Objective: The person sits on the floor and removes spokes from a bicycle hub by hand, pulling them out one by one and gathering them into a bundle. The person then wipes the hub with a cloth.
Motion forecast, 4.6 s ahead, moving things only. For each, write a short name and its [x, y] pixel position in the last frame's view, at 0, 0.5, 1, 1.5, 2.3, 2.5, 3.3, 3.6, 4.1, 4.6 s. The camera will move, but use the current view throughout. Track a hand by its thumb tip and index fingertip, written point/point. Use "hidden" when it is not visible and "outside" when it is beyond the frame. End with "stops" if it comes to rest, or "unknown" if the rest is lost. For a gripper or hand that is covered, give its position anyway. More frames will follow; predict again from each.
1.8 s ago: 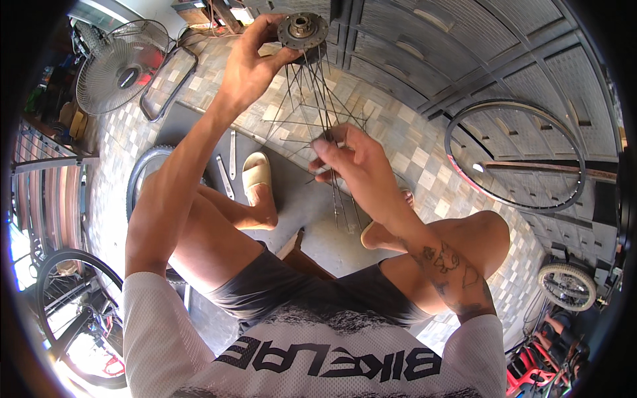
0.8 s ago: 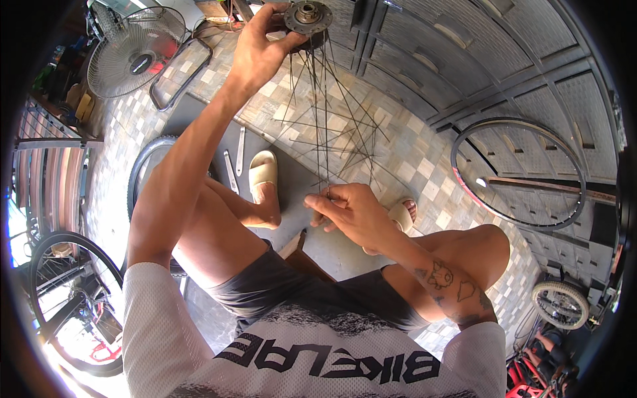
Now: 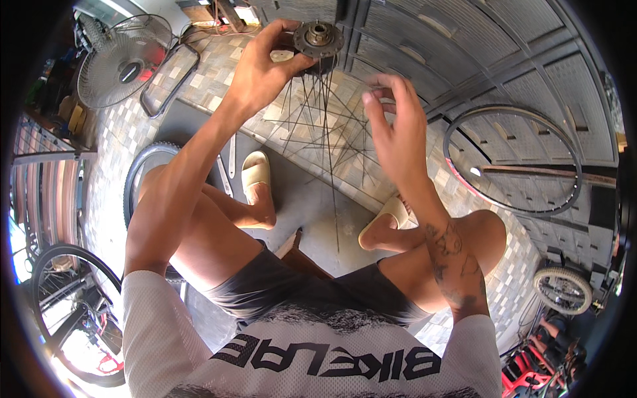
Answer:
black bicycle hub: [318, 45] [338, 65] [337, 67] [337, 64] [337, 62] [335, 60] [319, 52] [315, 48] [334, 67] [335, 63]
left hand: [308, 57]/[301, 30] [329, 82]/[323, 45] [327, 84]/[323, 49] [327, 79]/[319, 47] [328, 78]/[318, 45] [322, 77]/[316, 44] [310, 65]/[303, 38] [306, 60]/[297, 34] [329, 78]/[318, 48] [325, 74]/[319, 47]
right hand: [357, 102]/[368, 76] [355, 81]/[345, 86] [346, 87]/[354, 87] [329, 99]/[332, 98] [338, 84]/[341, 83] [331, 91]/[335, 90] [349, 112]/[348, 123] [365, 109]/[385, 72] [356, 67]/[356, 67] [353, 65]/[364, 44]

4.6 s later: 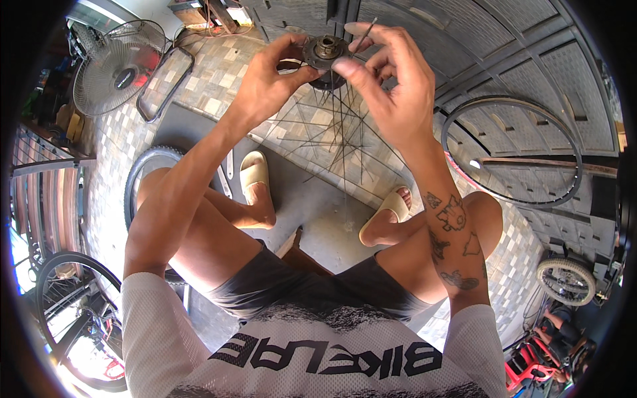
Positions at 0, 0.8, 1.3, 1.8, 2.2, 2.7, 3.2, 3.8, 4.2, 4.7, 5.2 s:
black bicycle hub: [326, 60] [325, 52] [325, 51] [325, 49] [324, 44] [321, 40] [324, 47] [315, 36] [309, 33] [277, 22] [317, 21]
left hand: [317, 72]/[310, 45] [316, 65]/[307, 37] [310, 62]/[310, 36] [309, 59]/[309, 34] [309, 55]/[306, 31] [313, 48]/[304, 25] [318, 48]/[305, 29] [310, 33]/[304, 32] [309, 27]/[296, 31] [276, 9]/[266, 8] [314, 42]/[294, 20]
right hand: [343, 60]/[353, 39] [339, 84]/[358, 85] [361, 103]/[357, 102] [352, 116]/[363, 118] [352, 116]/[353, 124] [335, 101]/[329, 92] [322, 99]/[319, 93] [353, 81]/[363, 55] [351, 76]/[345, 58] [337, 90]/[334, 64] [321, 84]/[367, 16]

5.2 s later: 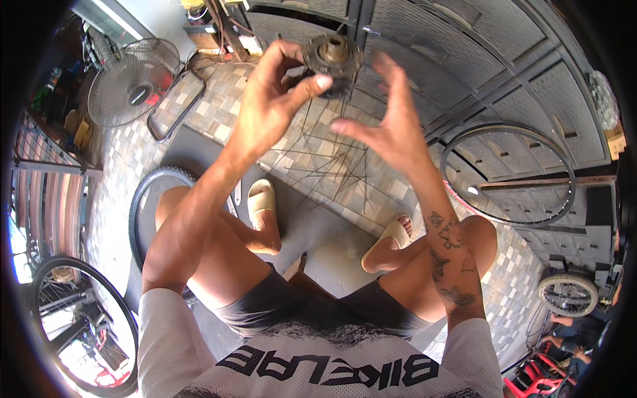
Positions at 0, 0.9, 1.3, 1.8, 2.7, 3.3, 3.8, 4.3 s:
black bicycle hub: [331, 65] [391, 80] [367, 95] [366, 96] [300, 124] [328, 151] [329, 144] [331, 147]
left hand: [329, 84]/[312, 62] [341, 130]/[362, 67] [359, 136]/[408, 92] [345, 130]/[400, 79] [310, 116]/[285, 118] [328, 147]/[314, 149] [326, 137]/[325, 141] [325, 140]/[323, 141]
right hand: [333, 122]/[373, 59] [356, 107]/[379, 70] [339, 128]/[364, 72] [334, 129]/[361, 71] [429, 75]/[359, 92] [373, 108]/[354, 95] [348, 131]/[352, 122] [344, 123]/[348, 106]

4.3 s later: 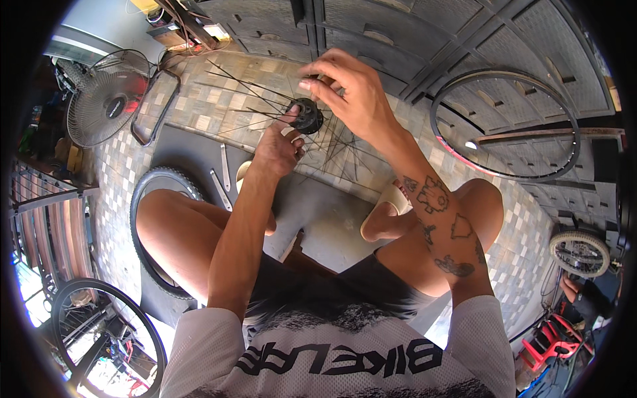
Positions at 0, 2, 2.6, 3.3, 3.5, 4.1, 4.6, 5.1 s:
black bicycle hub: [304, 116] [310, 124] [314, 127] [317, 133] [316, 131] [323, 109] [335, 105] [329, 113]
left hand: [295, 111]/[295, 112] [301, 114]/[306, 115] [312, 119]/[313, 121] [308, 125]/[308, 123] [308, 124]/[310, 122] [290, 98]/[301, 105] [271, 81]/[279, 84] [304, 89]/[306, 75]
right hand: [300, 88]/[303, 69] [312, 119]/[313, 108] [302, 92]/[306, 82] [324, 118]/[314, 88] [335, 141]/[321, 107] [319, 121]/[321, 85] [334, 119]/[325, 82] [330, 128]/[321, 90]

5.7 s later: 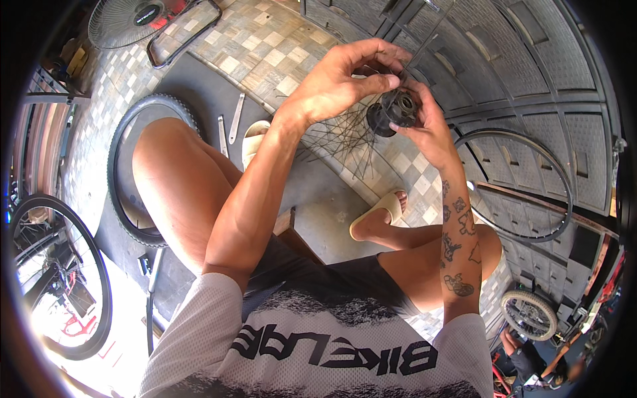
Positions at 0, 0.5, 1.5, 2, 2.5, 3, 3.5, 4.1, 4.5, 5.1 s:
black bicycle hub: [393, 112] [397, 112] [409, 107] [519, 119] [463, 168] [300, 95] [244, 78] [247, 73] stops
left hand: [395, 85]/[405, 60] [408, 72]/[414, 45] [409, 98]/[404, 52] [388, 59]/[379, 43] [193, 73]/[190, 88] [301, 106]/[305, 115] [249, 83]/[236, 82] [277, 106]/[277, 103] [302, 106]/[303, 111] [302, 103]/[304, 115]
right hand: [391, 125]/[398, 82] [392, 127]/[400, 80] [398, 119]/[413, 77] [522, 121]/[538, 100] [455, 164]/[467, 155] [340, 122]/[340, 117] [355, 87]/[358, 79] [357, 89]/[357, 86] [329, 96]/[329, 88] [313, 114]/[317, 109]

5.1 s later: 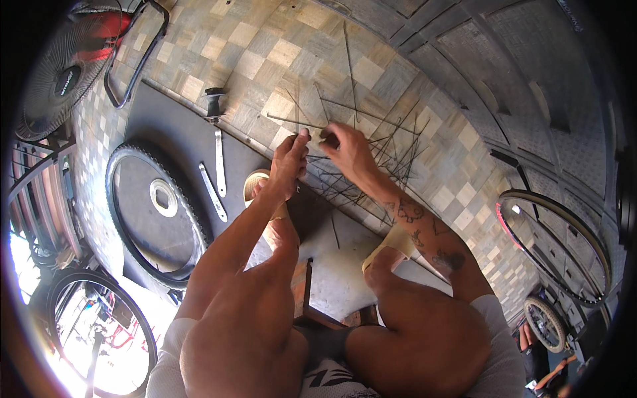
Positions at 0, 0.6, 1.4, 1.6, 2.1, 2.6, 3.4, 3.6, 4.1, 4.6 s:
bundle of black spokes: [299, 141] [286, 130] [301, 125] [320, 126] [318, 132] [333, 125] [343, 160] [309, 152] [310, 172] [282, 162]
left hand: [302, 132]/[308, 147] [295, 119]/[299, 130] [314, 131]/[315, 138] [320, 132]/[324, 145] [322, 139]/[331, 147] [334, 132]/[347, 134] [348, 163]/[353, 176] [312, 140]/[320, 152] [315, 156]/[321, 167] [291, 150]/[295, 155]
right hand: [320, 146]/[326, 136] [344, 114]/[353, 106] [342, 111]/[344, 98] [329, 114]/[334, 107] [384, 107]/[396, 108] [348, 106]/[353, 99] [370, 97]/[345, 107] [362, 111]/[371, 117] [310, 189]/[311, 179] [338, 157]/[346, 151]

